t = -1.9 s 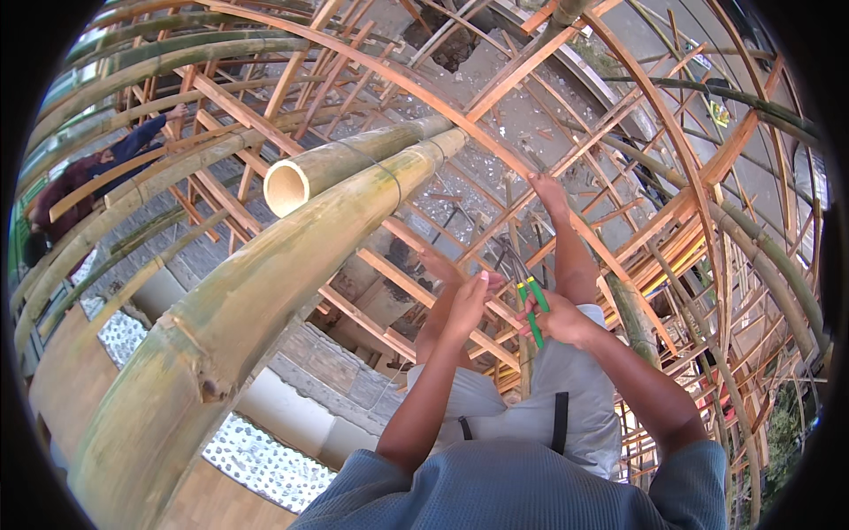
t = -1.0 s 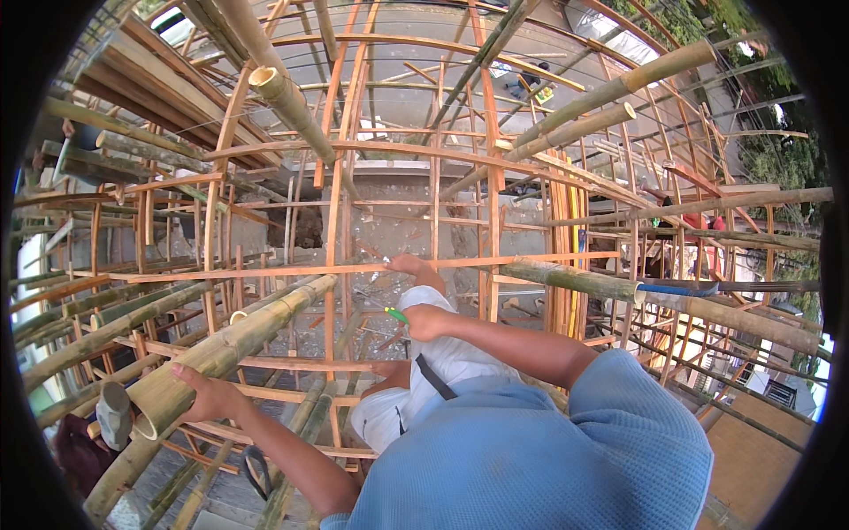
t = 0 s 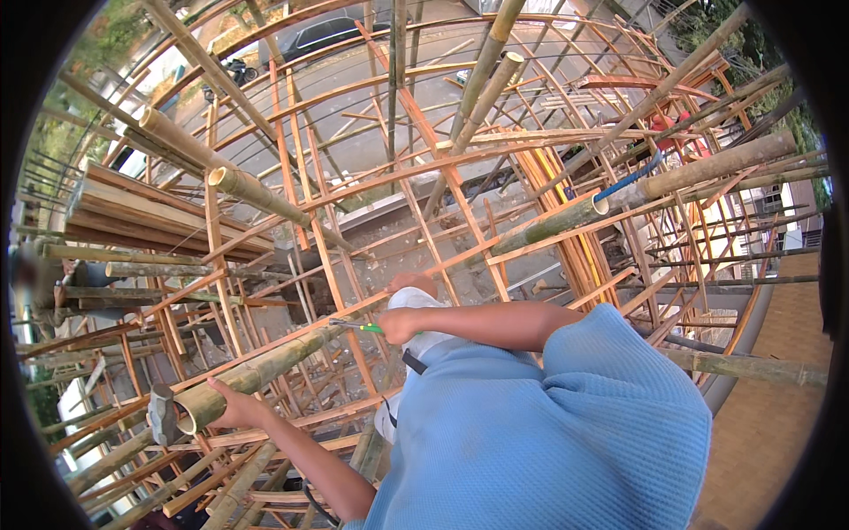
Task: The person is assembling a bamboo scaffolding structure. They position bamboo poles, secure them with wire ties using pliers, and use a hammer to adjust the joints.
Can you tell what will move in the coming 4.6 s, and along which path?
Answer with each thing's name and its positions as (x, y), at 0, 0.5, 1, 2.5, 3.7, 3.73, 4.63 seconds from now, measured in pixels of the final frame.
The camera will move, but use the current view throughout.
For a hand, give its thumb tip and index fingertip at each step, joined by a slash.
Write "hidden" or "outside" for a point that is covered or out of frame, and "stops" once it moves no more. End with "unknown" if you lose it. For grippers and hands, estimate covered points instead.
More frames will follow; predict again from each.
green-handled pliers: (361, 327) (352, 321) (350, 322) (342, 330) (349, 344) stops
left hand: (209, 375)/(199, 413) (208, 372)/(193, 400) (210, 375)/(196, 402) (242, 380)/(219, 400) (336, 333)/(350, 332) (336, 333)/(350, 333) (320, 344)/(334, 348)
right hand: (394, 339)/(397, 338) (381, 338)/(383, 336) (382, 336)/(364, 333) (360, 322)/(355, 320) (379, 343)/(371, 333) (379, 344)/(371, 334) (373, 346)/(370, 355)

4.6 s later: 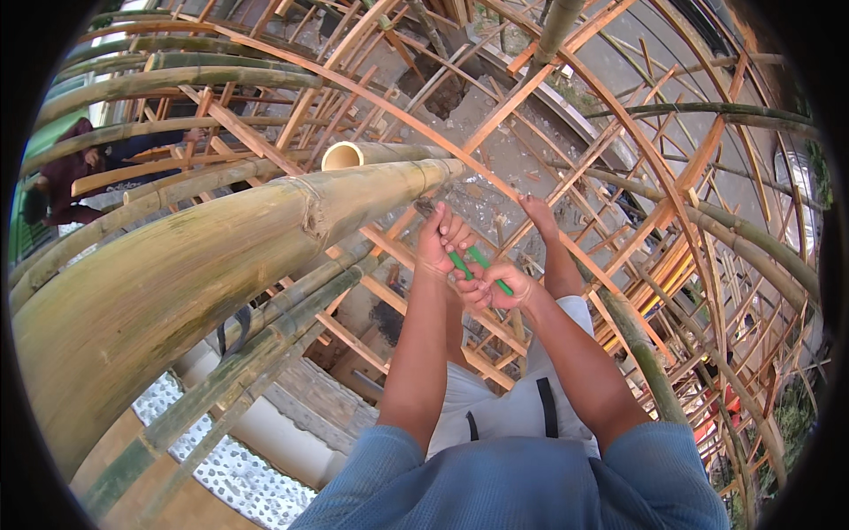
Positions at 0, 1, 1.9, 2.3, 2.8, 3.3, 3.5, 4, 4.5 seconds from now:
green-handled pliers: (458, 249) (453, 242) (466, 243) (471, 242) (464, 234) (443, 231) (465, 216) (487, 230) (610, 227)
left hand: (435, 198)/(442, 224) (314, 177)/(236, 224) (425, 215)/(447, 202) (451, 194)/(451, 225) (448, 198)/(454, 212) (445, 205)/(442, 212) (443, 257)/(441, 251) (162, 341)/(153, 295) (265, 163)/(187, 128)
right hand: (479, 280)/(462, 277) (468, 278)/(481, 262) (502, 262)/(486, 274) (492, 263)/(488, 262) (480, 268)/(483, 255) (465, 275)/(458, 256) (495, 239)/(491, 207) (499, 239)/(500, 233) (618, 253)/(612, 235)

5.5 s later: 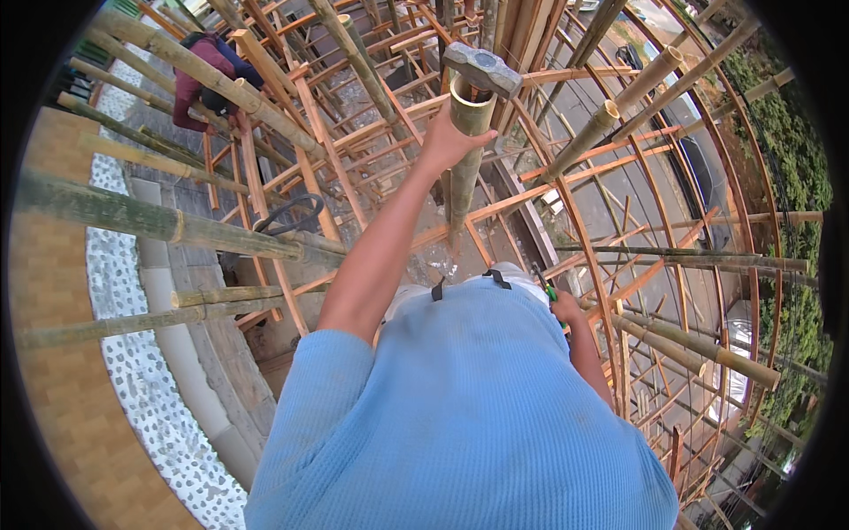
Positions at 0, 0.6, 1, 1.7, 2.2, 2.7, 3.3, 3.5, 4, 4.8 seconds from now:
green-handled pliers: (547, 288) (550, 288) (566, 269) (574, 186) (475, 129) (471, 144) (473, 155) (477, 155) (437, 149) hidden
bundle of dark tie wire: (287, 216) (287, 216) (287, 216) (287, 216) (287, 216) (287, 216) (287, 216) (287, 216) (287, 216) (268, 137)
left hand: (495, 135)/(468, 100) (501, 138)/(474, 98) (493, 142)/(468, 104) (469, 178)/(439, 149) (380, 428)/(383, 431) (386, 325)/(385, 324) (165, 207)/(143, 231) (165, 203)/(144, 226) stops
right hand: (551, 303)/(548, 297) (554, 308)/(555, 303) (557, 285)/(565, 277) (561, 179)/(557, 173) (468, 127)/(466, 127) (461, 150)/(460, 149) (461, 163)/(459, 158) (472, 165)/(470, 160) (366, 204)/(362, 193) (326, 135)/(340, 130)

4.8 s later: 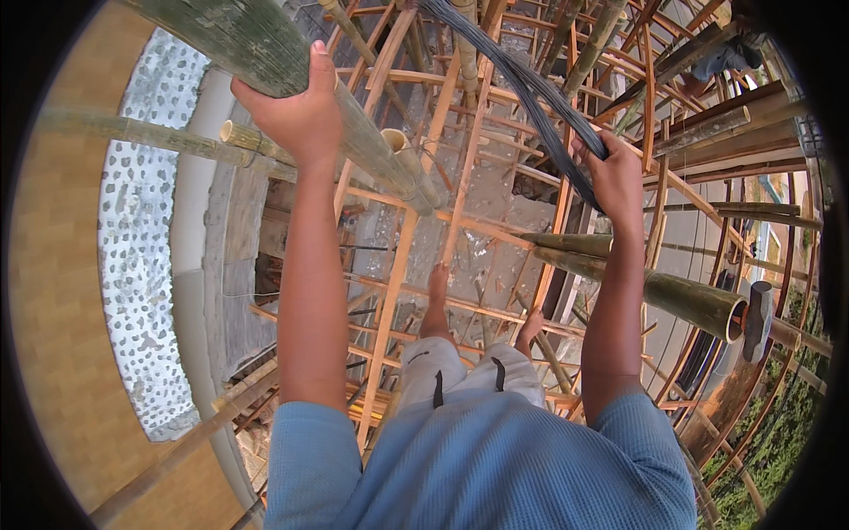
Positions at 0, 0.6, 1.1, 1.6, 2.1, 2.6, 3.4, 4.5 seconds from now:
bundle of dark tie wire: (517, 79) (680, 202) (649, 253) (612, 291) (605, 348) (610, 300) (530, 390) (547, 360)
left hand: (327, 41)/(255, 53) (327, 37)/(259, 46) (333, 40)/(263, 45) (590, 305)/(603, 248) (564, 251)/(561, 242) (558, 312)/(556, 303) (532, 385)/(530, 373) (565, 376)/(558, 366)
right hand: (575, 144)/(585, 148) (658, 321)/(655, 326) (629, 366)/(629, 373) (611, 403)/(618, 396) (622, 416)/(632, 411) (619, 383)/(627, 375) (570, 397)/(566, 380) (565, 353)/(562, 353)

